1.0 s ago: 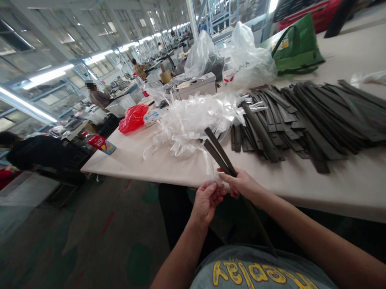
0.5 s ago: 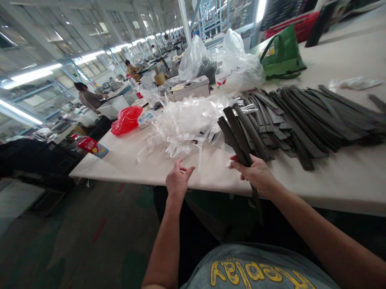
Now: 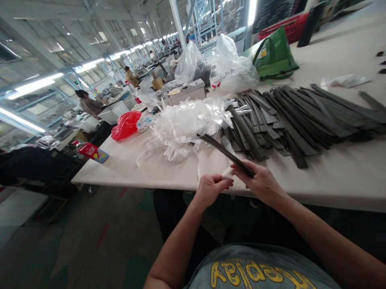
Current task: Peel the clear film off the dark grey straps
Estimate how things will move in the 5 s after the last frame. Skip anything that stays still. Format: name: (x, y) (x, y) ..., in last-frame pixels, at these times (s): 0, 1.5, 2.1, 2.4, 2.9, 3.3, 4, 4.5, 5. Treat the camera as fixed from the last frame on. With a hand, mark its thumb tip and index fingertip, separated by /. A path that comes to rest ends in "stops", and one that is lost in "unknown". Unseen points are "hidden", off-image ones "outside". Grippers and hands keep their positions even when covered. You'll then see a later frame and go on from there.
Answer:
bunch of dark grey straps: (238, 163) (264, 207) (263, 197) (258, 196) (253, 193) (258, 197) (264, 187) (268, 180) (227, 172)
clear film sleeve: (227, 173) (226, 159) (234, 163) (241, 180) (247, 185) (251, 187) hidden hidden hidden
clear film sleeve: (199, 167) (199, 167) (199, 167) (199, 167) (199, 167) (199, 167) (203, 172) (202, 168) (225, 193)
left hand: (233, 180)/(233, 185) (230, 165)/(234, 166) (268, 195)/(268, 193) (240, 173)/(242, 173) (243, 176)/(245, 176) (243, 178)/(245, 178) (203, 190)/(204, 196) (203, 180)/(203, 185) (230, 197)/(231, 198)
right hand: (234, 171)/(232, 168) (282, 212)/(270, 204) (271, 209)/(263, 205) (268, 207)/(259, 202) (264, 202)/(256, 198) (265, 205)/(257, 202) unknown

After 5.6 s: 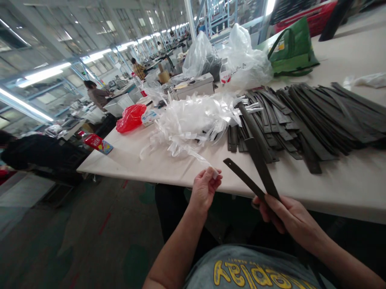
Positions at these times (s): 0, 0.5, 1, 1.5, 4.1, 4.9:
bunch of dark grey straps: (268, 193) (258, 199) (245, 188) (241, 186) (312, 165) (214, 170)
clear film sleeve: (204, 161) (208, 156) (223, 165) (243, 188) hidden hidden
clear film sleeve: hidden hidden hidden hidden (194, 155) (219, 189)
left hand: (212, 167)/(215, 172) (224, 169)/(225, 171) (247, 191)/(248, 191) (237, 178)/(238, 176) (202, 164)/(204, 164) (215, 185)/(220, 188)
right hand: (264, 195)/(256, 204) (256, 203)/(249, 212) (253, 205)/(253, 214) (251, 201)/(250, 208) (285, 172)/(277, 179) (213, 177)/(219, 182)

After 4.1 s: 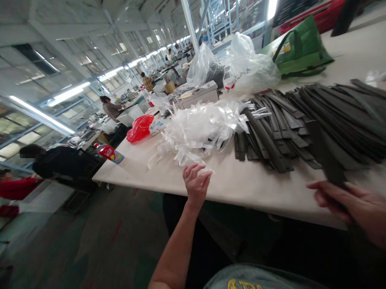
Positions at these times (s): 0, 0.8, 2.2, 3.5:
bunch of dark grey straps: (335, 177) (221, 181) (267, 209) (246, 191)
clear film sleeve: (200, 165) (227, 202) (210, 169) (253, 199)
left hand: (209, 174)/(211, 174) (223, 197)/(229, 201) (215, 171)/(218, 172) (245, 189)/(246, 183)
right hand: (302, 184)/(293, 191) (221, 188)/(227, 194) (285, 224)/(285, 220) (260, 213)/(259, 223)

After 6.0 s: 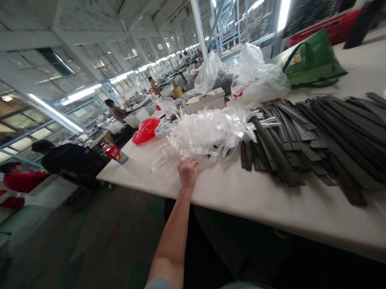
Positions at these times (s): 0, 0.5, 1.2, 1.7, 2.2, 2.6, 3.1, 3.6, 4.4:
dark grey strap: hidden hidden (232, 182) (229, 183) (229, 187) (263, 203) (251, 216) (248, 219) (237, 211)
clear film sleeve: hidden (223, 191) (207, 189) (207, 191) (206, 190) (205, 188) (210, 188) (209, 187) (225, 199)
left hand: (198, 165)/(200, 164) (215, 189)/(217, 191) (212, 193)/(216, 195) (206, 197)/(206, 195) (226, 203)/(230, 206) (218, 192)/(218, 195) (223, 192)/(223, 193) (228, 199)/(229, 199) (224, 196)/(226, 193)

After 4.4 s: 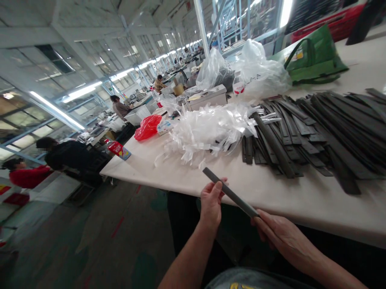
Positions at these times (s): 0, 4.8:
left hand: (226, 187)/(227, 185) (253, 167)/(255, 172)
right hand: (252, 216)/(257, 230) (346, 262)/(343, 282)

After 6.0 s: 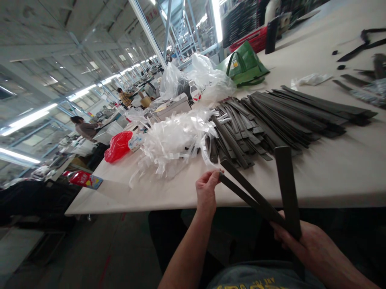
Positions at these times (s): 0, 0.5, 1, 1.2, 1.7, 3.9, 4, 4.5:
bunch of dark grey straps: (277, 210) (219, 174) (243, 199) (245, 198) (244, 202) hidden (246, 180) (209, 160)
clear film sleeve: (207, 158) (198, 158) (193, 170) (223, 195) (223, 199) hidden hidden hidden
clear film sleeve: hidden hidden hidden hidden hidden (178, 171) (183, 172) (213, 212)
left hand: (216, 171)/(217, 171) (221, 180)/(225, 180) (212, 184)/(217, 185) (220, 191)/(224, 191) (208, 184)/(211, 182) (176, 179)/(179, 181) (183, 181)/(184, 183) (210, 193)/(209, 188)

